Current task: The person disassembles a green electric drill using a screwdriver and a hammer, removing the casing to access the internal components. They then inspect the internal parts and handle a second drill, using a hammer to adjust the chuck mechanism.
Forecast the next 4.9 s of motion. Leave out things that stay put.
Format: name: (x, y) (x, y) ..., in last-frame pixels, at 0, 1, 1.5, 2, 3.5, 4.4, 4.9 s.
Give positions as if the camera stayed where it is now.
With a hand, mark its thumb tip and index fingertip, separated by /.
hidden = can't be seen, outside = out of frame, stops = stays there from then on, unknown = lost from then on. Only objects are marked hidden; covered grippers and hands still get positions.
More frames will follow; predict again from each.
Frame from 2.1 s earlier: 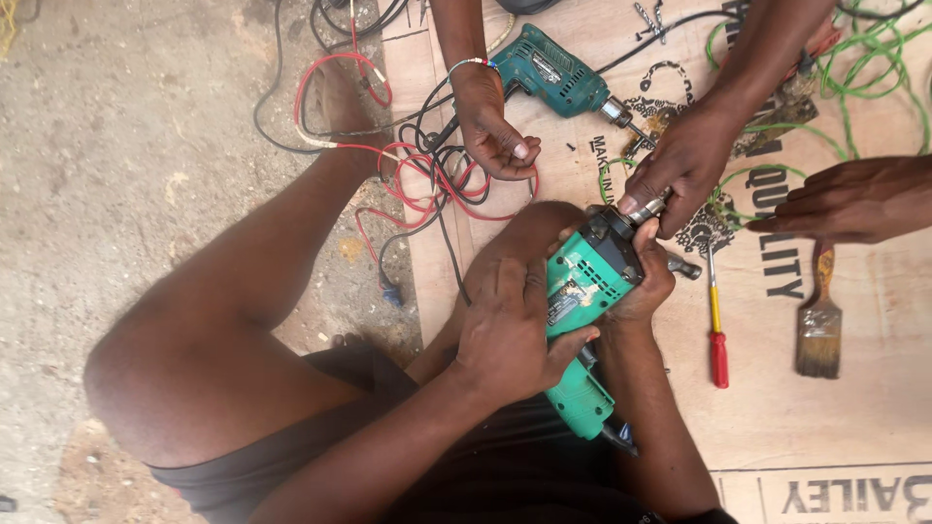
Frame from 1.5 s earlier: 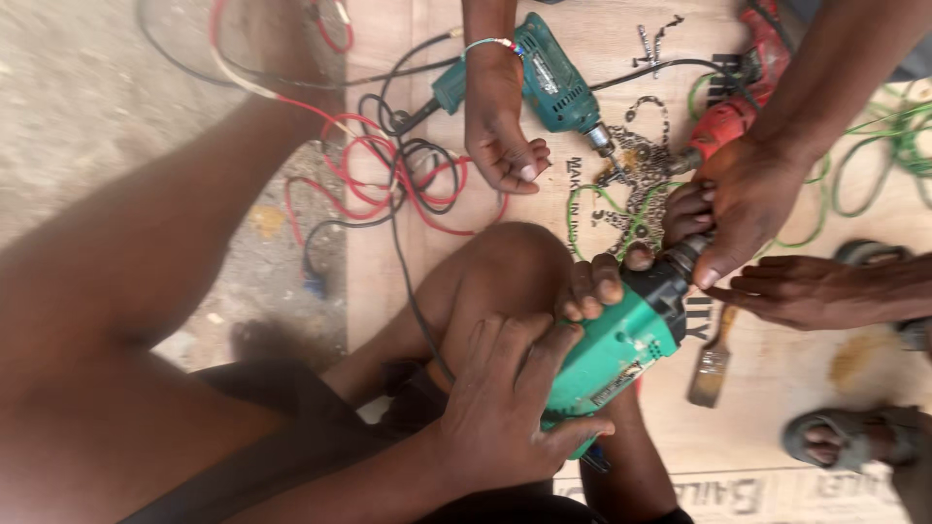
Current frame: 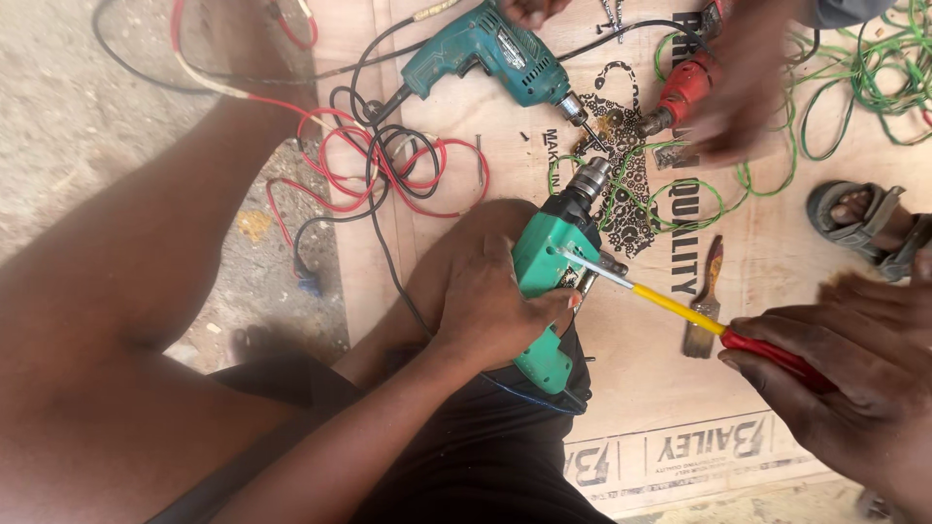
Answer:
green electric drill: (550, 265) (548, 255) (545, 255) (541, 258) (552, 269) (575, 323) (568, 361)
red and yellow screwdriver: (692, 316) (676, 285) (669, 274) (664, 256) (735, 289) (774, 377) (813, 430)
left hand: (569, 301)/(509, 264) (571, 305)/(509, 262) (573, 309)/(520, 224) (505, 249)/(525, 229) (552, 305)/(536, 246) (546, 296)/(588, 287) (563, 379)/(594, 308)
right hand: (732, 352)/(748, 320) (768, 331)/(712, 283) (731, 330)/(693, 272) (687, 282)/(682, 236) (800, 359)/(789, 321) (849, 420)/(837, 387) (877, 445)/(864, 412)

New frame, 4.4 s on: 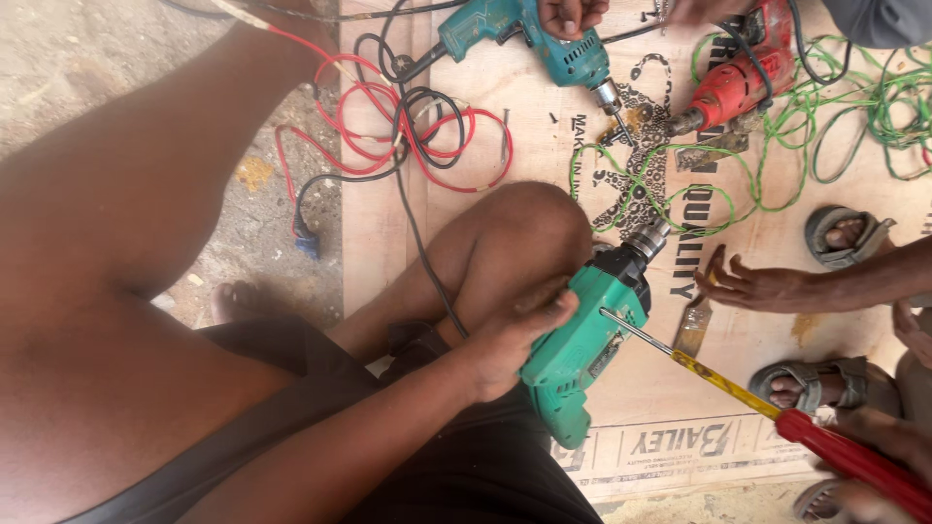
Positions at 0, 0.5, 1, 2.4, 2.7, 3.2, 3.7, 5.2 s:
green electric drill: (588, 327) (577, 365) (592, 386) (591, 387) (590, 385) (591, 388) (589, 394) (570, 383)
red and yellow screwdriver: (746, 397) (773, 450) (769, 477) (714, 469) (733, 466) (737, 455) (723, 458) (699, 456)
left hand: (569, 298)/(600, 292) (577, 384)/(604, 314) (598, 431)/(619, 322) (607, 428)/(612, 315) (608, 424)/(609, 319) (616, 430)/(622, 323) (608, 435)/(628, 336) (581, 423)/(607, 336)
right hand: (815, 445)/(806, 414) (836, 471)/(825, 439) (823, 493)/(811, 458) (764, 503)/(761, 489) outside/(786, 472) (783, 500)/(780, 462) (794, 503)/(773, 474) (748, 494)/(748, 459)

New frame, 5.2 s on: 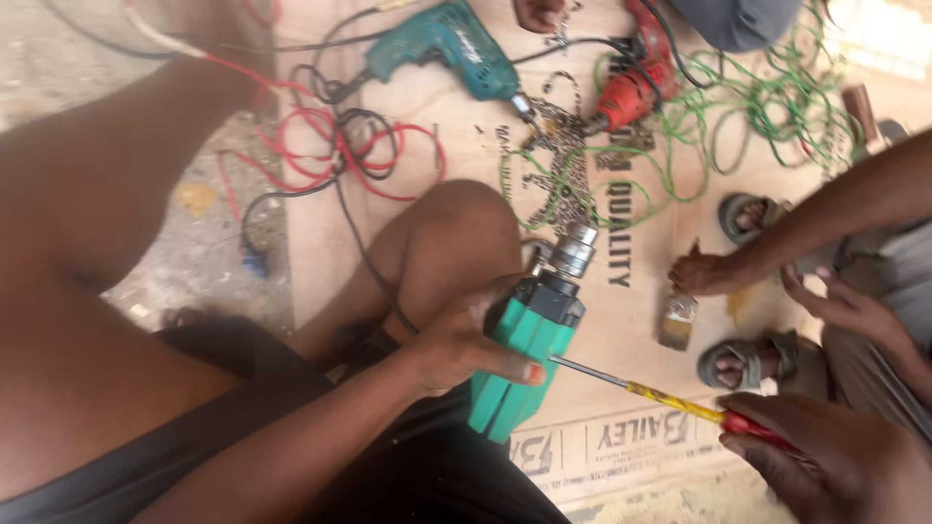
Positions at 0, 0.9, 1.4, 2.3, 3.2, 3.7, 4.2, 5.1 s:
green electric drill: (524, 346) (531, 343) (529, 341) (497, 330) (455, 345) (442, 351) stops
red and yellow screwdriver: (689, 408) (685, 402) (660, 390) (609, 314) (560, 395) (546, 393) (550, 386) (556, 396)
left hand: (533, 378)/(558, 299) (540, 364)/(558, 295) (547, 384)/(554, 313) (499, 385)/(517, 298) (448, 384)/(489, 313) (429, 378)/(477, 316) (435, 369)/(477, 311) (438, 372)/(473, 322)
right hand: (742, 435)/(737, 402) (733, 473)/(735, 416) (708, 426)/(702, 386) (616, 373)/(620, 336) (565, 422)/(556, 404) (549, 427)/(540, 406) (547, 412)/(523, 396) (550, 401)/(534, 399)

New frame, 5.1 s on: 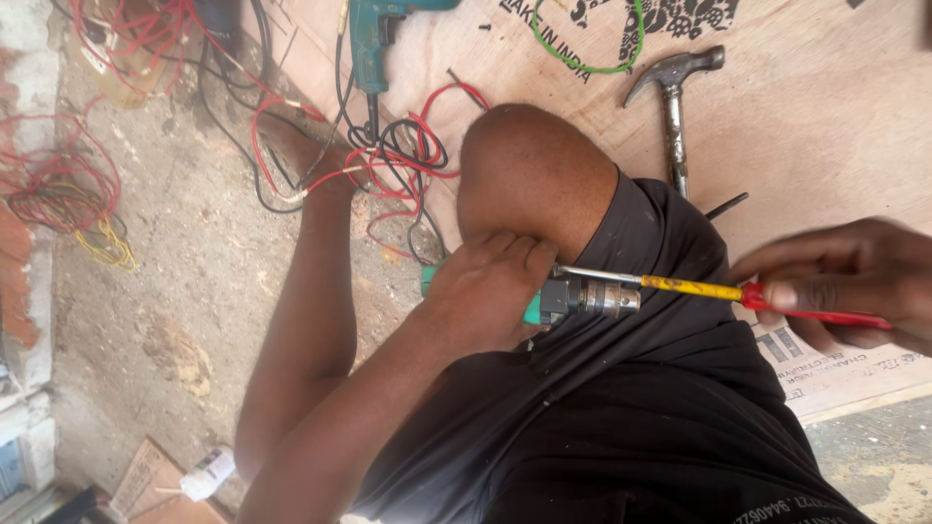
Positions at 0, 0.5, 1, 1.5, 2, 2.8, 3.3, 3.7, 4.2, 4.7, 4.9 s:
green electric drill: (524, 303) (527, 304) (531, 304) (530, 303) (527, 306) (527, 307) (524, 303) (528, 305) (532, 304) (412, 316) (354, 269)
red and yellow screwdriver: (714, 291) (716, 288) (724, 282) (728, 282) (730, 290) (708, 272) (731, 78) (702, 87) stops
small dark screw: hidden hidden hidden hidden hidden hidden hidden hidden (568, 269) (511, 24) (505, 32)
left hand: (535, 322)/(541, 263) (530, 324)/(540, 269) (535, 324)/(544, 263) (534, 330)/(541, 260) (530, 329)/(538, 259) (528, 329)/(539, 265) (530, 324)/(536, 263) (531, 321)/(533, 266) (533, 317)/(533, 268) (453, 335)/(442, 253) (412, 263)/(397, 224)
right hand: (749, 286)/(742, 285) (751, 295)/(733, 276) (778, 273)/(764, 256) (779, 262)/(769, 258) (795, 277)/(789, 266) (747, 286)/(744, 267) (733, 128)/(732, 105) (564, 268)/(563, 257) (586, 273)/(590, 260) (514, 20)/(519, 10) (544, 87)/(541, 107)

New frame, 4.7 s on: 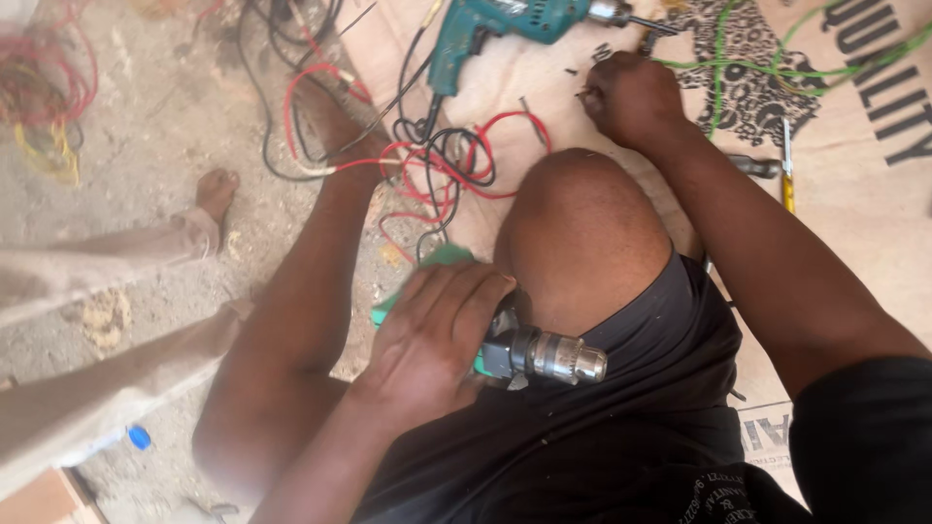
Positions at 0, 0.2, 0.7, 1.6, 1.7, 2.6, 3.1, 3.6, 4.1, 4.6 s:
green electric drill: (451, 332) (412, 272) (514, 157) (494, 139) (489, 141) (461, 217) (501, 210) (522, 222) stops
red and yellow screwdriver: (788, 186) (788, 186) (788, 186) (788, 186) (788, 186) (823, 213) (834, 221) (716, 354) (701, 349) (720, 347)
left hand: (479, 359)/(503, 280) (464, 281)/(472, 243) (577, 197)/(603, 151) (406, 234)/(384, 220) (401, 231)/(380, 218) (412, 212)/(461, 175) (461, 201)/(506, 175) (498, 208)/(538, 185) (504, 211)/(541, 185) (525, 215)/(532, 183)
right hand: (586, 92)/(593, 85) (609, 158)/(597, 173) (612, 229)/(582, 189) (582, 188)/(543, 183) (578, 186)/(530, 182) (706, 231)/(688, 198) (825, 257)/(842, 236) (777, 416)/(754, 362) (761, 404)/(737, 357) (784, 374)/(730, 349)

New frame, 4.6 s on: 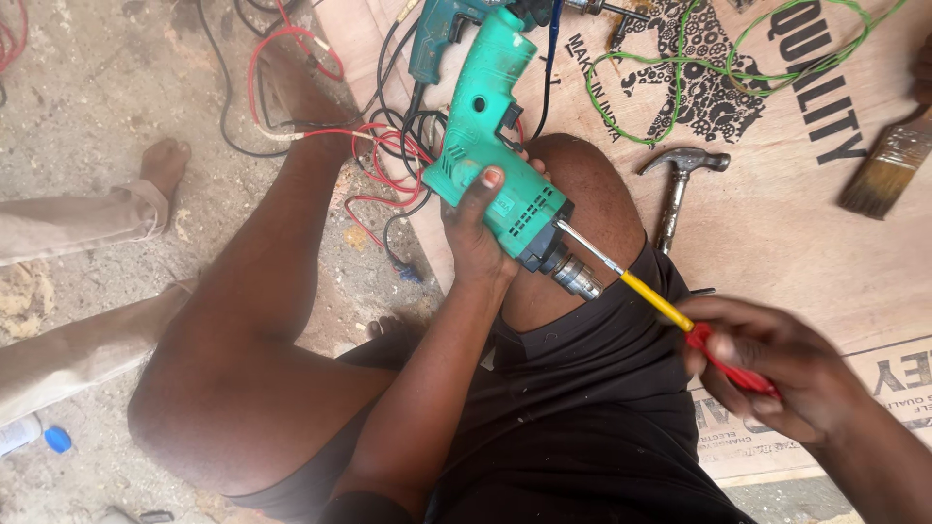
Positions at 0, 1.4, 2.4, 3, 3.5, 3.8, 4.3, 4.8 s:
red and yellow screwdriver: (667, 309) (692, 277) (701, 278) (689, 297) (695, 292) (702, 285) (689, 286) (688, 287)
right hand: (716, 336)/(672, 314) (696, 330)/(702, 298) (715, 326)/(724, 294) (733, 335)/(714, 310) (737, 324)/(723, 301) (720, 322)/(733, 299) (715, 331)/(717, 303) (709, 334)/(712, 308)

